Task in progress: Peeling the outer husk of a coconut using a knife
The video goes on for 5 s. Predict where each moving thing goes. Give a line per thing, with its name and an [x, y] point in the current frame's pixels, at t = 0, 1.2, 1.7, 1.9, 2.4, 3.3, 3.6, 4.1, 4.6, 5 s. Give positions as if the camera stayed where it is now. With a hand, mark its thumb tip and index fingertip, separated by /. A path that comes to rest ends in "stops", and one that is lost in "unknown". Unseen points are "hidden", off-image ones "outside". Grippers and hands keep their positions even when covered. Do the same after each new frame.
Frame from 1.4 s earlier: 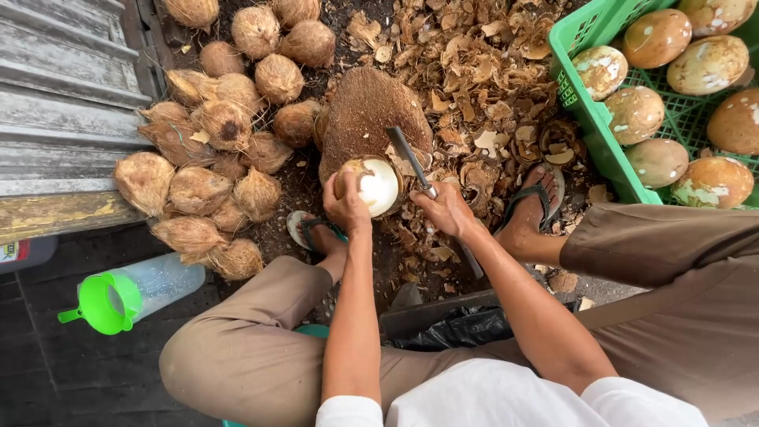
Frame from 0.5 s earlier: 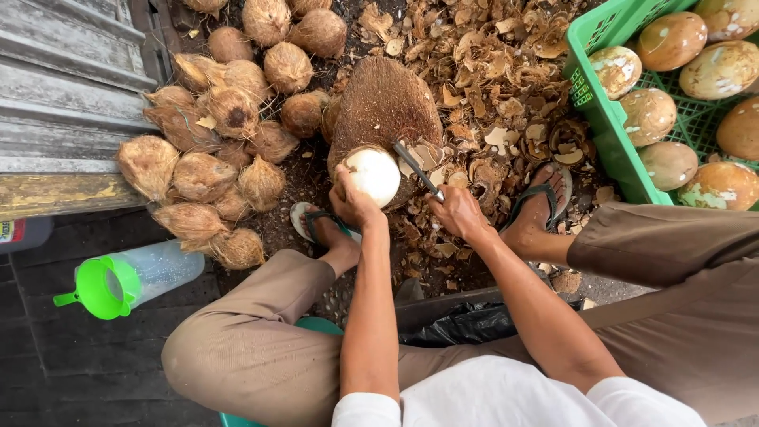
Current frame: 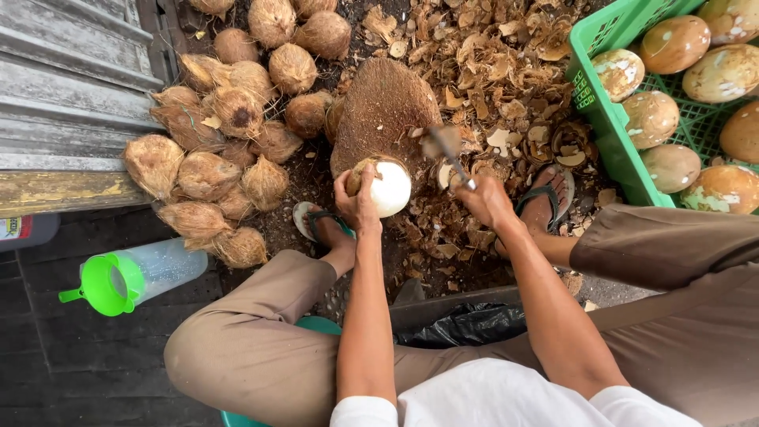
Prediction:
partly shelled white coconut: [379, 186] [391, 180] [392, 178] [392, 180] [394, 180] [394, 170] [398, 169] [399, 168] [395, 170] [391, 170]
long dark metal knife: [463, 174] [449, 172] [455, 173] [437, 176] [443, 172] [440, 183] [454, 166] [443, 178] [444, 177] [436, 187]
left hand: [374, 161]/[354, 167] [378, 142]/[375, 156] [373, 144]/[374, 155] [373, 147]/[373, 155] [372, 146]/[372, 156] [390, 150]/[367, 148] [401, 157]/[373, 149] [407, 159]/[377, 150] [410, 156]/[380, 142] [401, 156]/[376, 142]
right hand: [458, 190]/[462, 199] [428, 173]/[442, 199] [432, 176]/[437, 198] [419, 184]/[437, 208] [432, 180]/[443, 201] [429, 192]/[439, 209] [437, 170]/[442, 191] [426, 194]/[440, 200] [430, 188]/[438, 199] [427, 198]/[439, 213]

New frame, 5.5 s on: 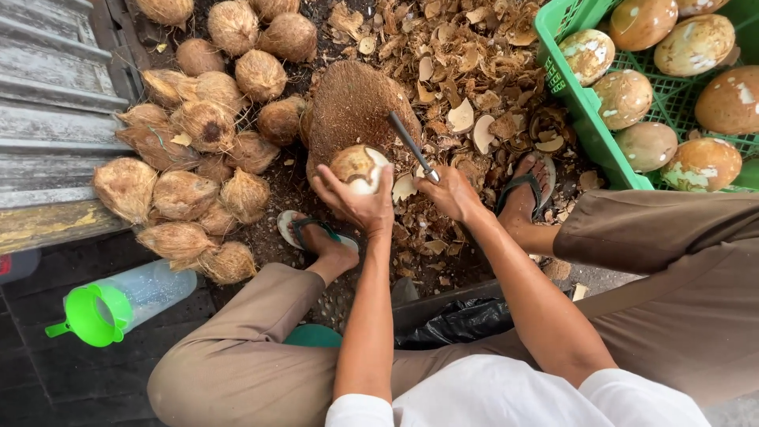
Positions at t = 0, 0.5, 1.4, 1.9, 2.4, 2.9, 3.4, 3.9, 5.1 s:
partly shelled white coconut: [359, 172] [366, 174] [377, 169] [370, 174] [375, 170] [381, 164] [387, 165] stops
long dark metal knife: [427, 167] [435, 161] [432, 168] [429, 168] [426, 171] [427, 176] [433, 165] [429, 165] [442, 160]
left hand: [393, 165]/[321, 163] [374, 163]/[339, 147] [371, 151]/[353, 146] [390, 156]/[365, 142] [344, 151]/[354, 151] [350, 144]/[362, 148] [361, 143]/[368, 150] stops
right hand: [419, 179]/[428, 191] [423, 171]/[431, 188] [418, 175]/[426, 191] [415, 177]/[424, 195] [416, 181]/[426, 197] [421, 189]/[431, 201] [426, 178]/[434, 193] [418, 171]/[430, 193] [427, 165]/[435, 187]

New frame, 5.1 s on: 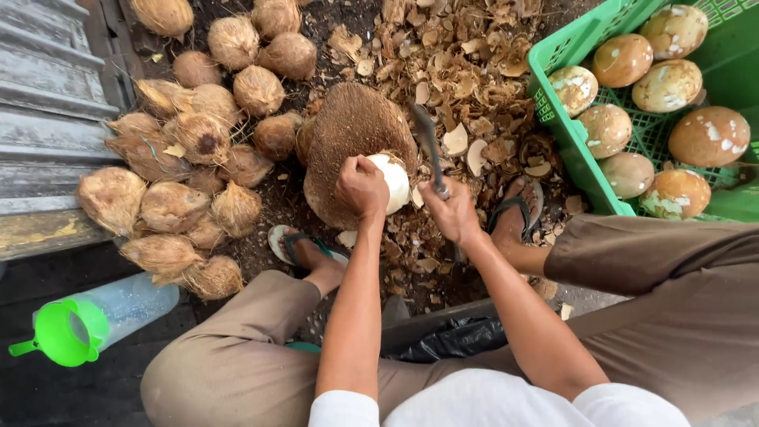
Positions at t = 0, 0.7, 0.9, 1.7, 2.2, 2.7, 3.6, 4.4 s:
long dark metal knife: [438, 178] [436, 174] [437, 179] [431, 185] stops
right hand: [422, 182]/[430, 203] [417, 178]/[432, 201] [422, 186]/[431, 206] [414, 189]/[422, 211] [412, 192]/[425, 212] [410, 193]/[426, 217] [413, 202]/[426, 214] [417, 197]/[424, 210]

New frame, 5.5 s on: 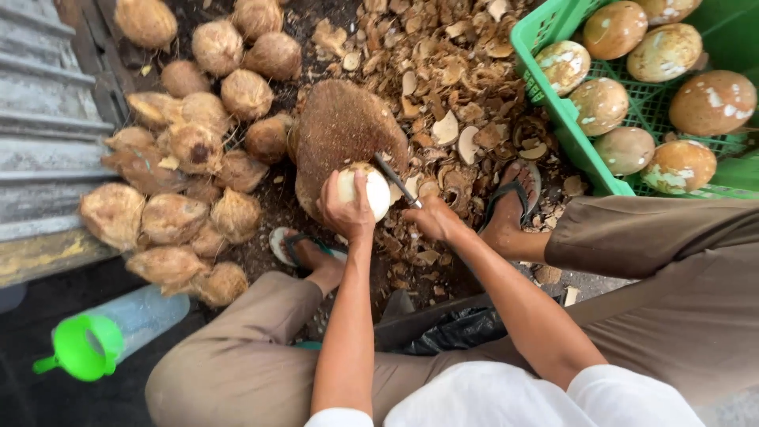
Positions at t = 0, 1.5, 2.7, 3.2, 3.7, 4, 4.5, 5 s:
long dark metal knife: [410, 197] [411, 189] [412, 182] [402, 194] [418, 177] [413, 181] [412, 183] [407, 185]
left hand: [361, 173]/[340, 171] [362, 165]/[341, 159] [353, 156]/[330, 156] [363, 166]/[339, 160] [367, 173]/[343, 160] [362, 174]/[338, 160] [376, 174]/[330, 175] [349, 165]/[342, 162]
right hand: [403, 220]/[417, 228] [399, 204]/[403, 208] [398, 190]/[409, 205] [398, 210]/[406, 220] [400, 185]/[407, 202] [403, 193]/[406, 201] [404, 196]/[413, 206] [401, 195]/[410, 209]

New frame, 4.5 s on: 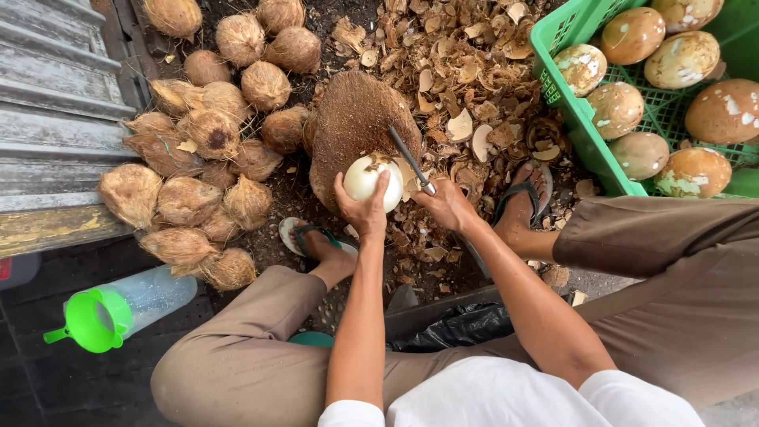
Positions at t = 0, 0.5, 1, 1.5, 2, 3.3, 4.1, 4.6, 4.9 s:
long dark metal knife: [423, 179] [419, 180] [418, 191] [411, 194] [423, 180] [416, 200] [422, 181] [412, 189] [415, 188]
left hand: [389, 168]/[342, 168] [361, 158]/[355, 155] [347, 163]/[350, 155] [349, 165]/[350, 159] [358, 160]/[350, 156] [381, 173]/[343, 179] [371, 162]/[360, 152] [364, 159]/[358, 151] [358, 163]/[349, 152]
right hand: [415, 191]/[423, 202] [413, 191]/[421, 205] [410, 201]/[424, 214] [406, 206]/[415, 220] [410, 189]/[419, 205] [409, 211]/[424, 225] [411, 189]/[421, 206] [405, 203]/[417, 215] [408, 199]/[415, 211]

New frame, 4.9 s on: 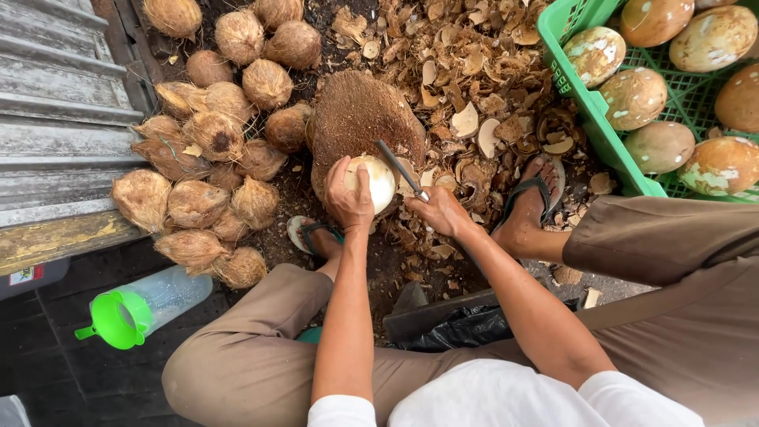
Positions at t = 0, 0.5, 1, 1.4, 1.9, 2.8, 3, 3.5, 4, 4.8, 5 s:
partly shelled white coconut: [366, 185] [355, 196] [368, 189] [371, 184] [378, 182] [390, 175] [391, 176] [390, 177] [392, 179] [397, 173] [395, 172]
long dark metal knife: [417, 190] [417, 200] [426, 179] [427, 189] [431, 185] [436, 186] [443, 172] [443, 178] [435, 188] [440, 189] [450, 178]
left hand: [358, 166]/[349, 155] [335, 191]/[330, 175] [350, 173]/[346, 165] [353, 167]/[352, 161] [356, 163]/[354, 153] [370, 160]/[372, 148] [370, 160]/[372, 149] [371, 160]/[367, 146] [370, 158]/[376, 153] stops
right hand: [410, 200]/[418, 213] [416, 215]/[423, 224] [419, 189]/[426, 201] [419, 199]/[429, 215] [423, 195]/[435, 211] [434, 198]/[440, 209] [435, 184]/[437, 198] [433, 189]/[436, 202] [428, 202]/[437, 216] [431, 195]/[444, 212] [445, 193]/[457, 207]

